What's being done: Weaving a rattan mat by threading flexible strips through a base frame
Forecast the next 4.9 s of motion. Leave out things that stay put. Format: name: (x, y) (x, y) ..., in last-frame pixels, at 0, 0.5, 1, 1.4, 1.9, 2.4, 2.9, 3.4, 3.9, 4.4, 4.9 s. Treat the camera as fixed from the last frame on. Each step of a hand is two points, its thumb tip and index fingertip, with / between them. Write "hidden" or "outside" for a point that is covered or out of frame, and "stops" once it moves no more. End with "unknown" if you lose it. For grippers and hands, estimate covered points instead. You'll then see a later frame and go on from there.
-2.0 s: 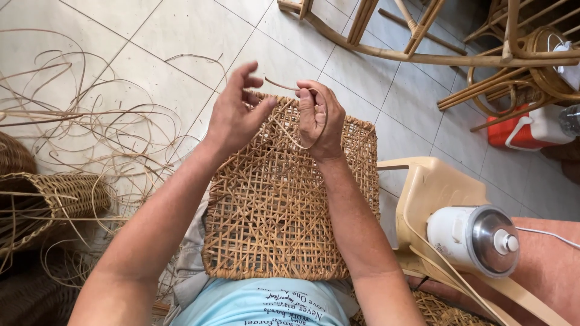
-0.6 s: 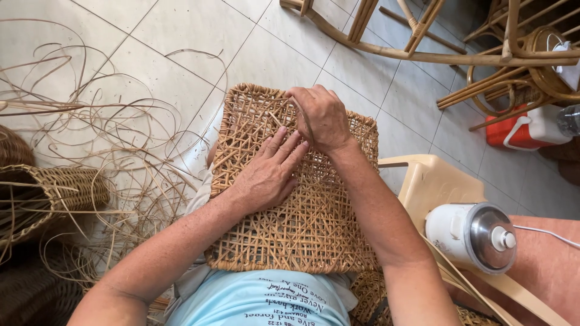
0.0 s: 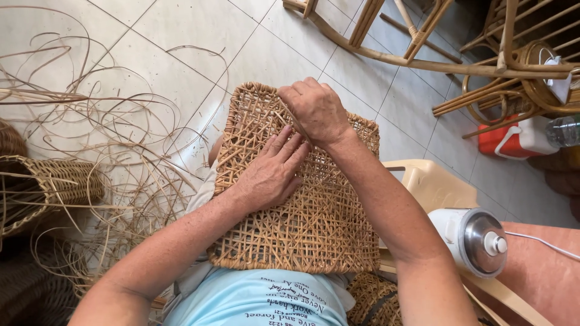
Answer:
thin rattan weaving strip: (295, 122) (295, 110) (309, 108) (308, 107) (307, 110) (308, 113) (306, 112) (307, 111) (313, 108) (311, 106) (309, 97)
right hand: (293, 97)/(284, 95) (298, 91)/(288, 92) (304, 90)/(297, 88) (306, 94)/(296, 90) (302, 97)/(295, 94) (300, 97)/(296, 96) (295, 97)/(294, 95) (295, 96)/(295, 96) (291, 95)/(293, 100) (287, 91)/(291, 100) (283, 82)/(284, 93)

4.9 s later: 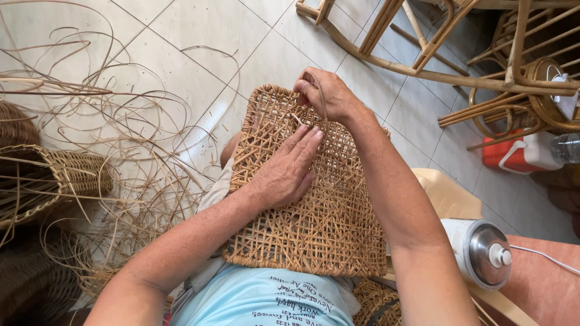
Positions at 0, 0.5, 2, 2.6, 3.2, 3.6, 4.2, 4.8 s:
thin rattan weaving strip: (323, 100) (319, 92) (324, 102) (322, 109) (315, 118) (310, 134) (296, 141) (290, 144)
left hand: (311, 174)/(319, 134) (311, 171)/(317, 131) (311, 171)/(317, 132) (309, 172)/(317, 133) (296, 146)/(304, 112) (273, 113)/(275, 97) (271, 112)/(273, 96) (271, 113)/(271, 103)
right hand: (298, 83)/(298, 95) (296, 77)/(295, 87) (299, 87)/(295, 93) (301, 101)/(298, 103) (307, 105)/(301, 110) (304, 116)/(299, 118) (297, 124)/(291, 124) (292, 129)/(288, 128)

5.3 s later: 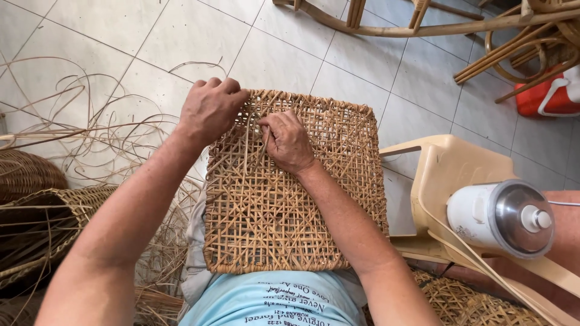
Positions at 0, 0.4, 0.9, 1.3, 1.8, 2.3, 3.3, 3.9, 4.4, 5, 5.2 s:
thin rattan weaving strip: (266, 140) (263, 141) (232, 85) (226, 83) (234, 74) (227, 68) (214, 57) (200, 42) (206, 49) (171, 28) (178, 31)
left hand: (234, 98)/(242, 98) (239, 97)/(238, 101) (197, 54)/(196, 62) (188, 53)/(178, 30) (237, 68)/(234, 82) unknown
right hand: (265, 127)/(261, 124) (266, 128)/(262, 126) (259, 112)/(259, 118) (242, 123)/(255, 114) (254, 115)/(259, 114) (264, 110)/(264, 111) (303, 100)/(300, 94) (267, 119)/(268, 104) (268, 119)/(267, 106) (345, 108)/(366, 97) (355, 121)/(378, 115)

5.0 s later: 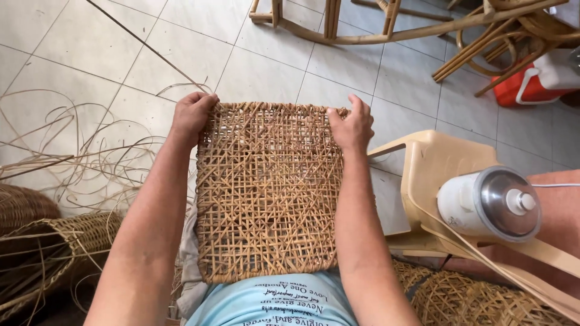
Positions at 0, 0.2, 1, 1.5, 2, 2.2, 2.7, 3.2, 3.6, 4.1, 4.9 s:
square woven rattan mat: (281, 188) (280, 184) (303, 128) (339, 217) (336, 291) (326, 297) (329, 303) (259, 243) (252, 209) (253, 233) (306, 315)
thin rattan weaving strip: (150, 47) (156, 49) (110, 144) outside outside outside outside (151, 158) (95, 131) outside outside
right hand: (326, 110)/(346, 97) (337, 122)/(360, 115) (470, 103)/(522, 61) (471, 195)/(522, 170) (304, 322)/(296, 303) outside outside (259, 238)/(246, 210) (267, 183)/(241, 152) (265, 222)/(241, 182) outside

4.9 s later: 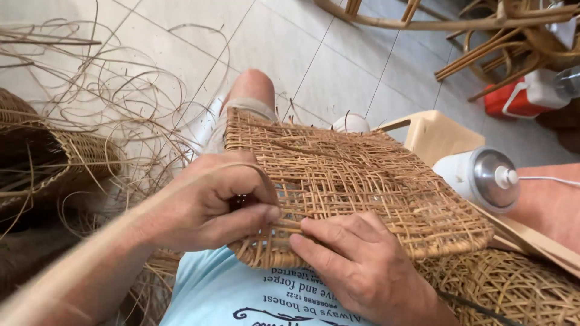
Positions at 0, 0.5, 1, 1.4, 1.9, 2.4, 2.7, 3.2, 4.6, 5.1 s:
square woven rattan mat: (344, 186) (328, 181) (324, 174) (333, 174) (309, 118) (297, 114) (300, 102) (298, 99) stops
thin rattan weaving strip: (154, 204) (256, 259) (214, 245) (175, 230) (162, 190) (228, 193) (237, 159) (231, 153) (253, 152) (271, 159)
left hand: (273, 216)/(259, 216) (262, 232)/(247, 232) (264, 221)/(250, 226) (261, 220)/(259, 218) (252, 154)/(255, 151) (265, 162)/(260, 160) (263, 159)/(257, 156) (260, 158)/(252, 158) (255, 182)/(252, 145) (258, 184)/(251, 152)
right hand: (305, 261)/(294, 239) (312, 273)/(289, 249) (435, 192)/(455, 172) (437, 199)/(427, 167) (396, 129)/(394, 102) (371, 128)/(380, 109) (282, 162)/(276, 154) (258, 176)/(260, 162) (255, 172)/(255, 165) (258, 163)/(262, 166)

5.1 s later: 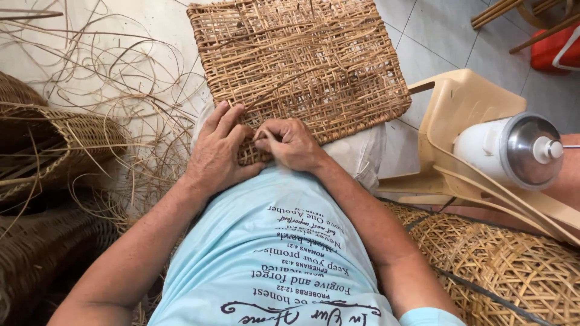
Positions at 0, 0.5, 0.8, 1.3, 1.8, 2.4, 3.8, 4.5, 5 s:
thin rattan weaving strip: (270, 140) (285, 117) (287, 80) (290, 85) (278, 68) (282, 146) (282, 141) (274, 138) (258, 161)
right hand: (256, 146)/(261, 148) (257, 139)/(259, 138) (260, 130)/(263, 131) (286, 95)/(294, 88) (277, 82)/(271, 70) (285, 135)/(281, 129) (292, 128)/(276, 123) (279, 130)/(265, 124) (291, 158)/(280, 154)

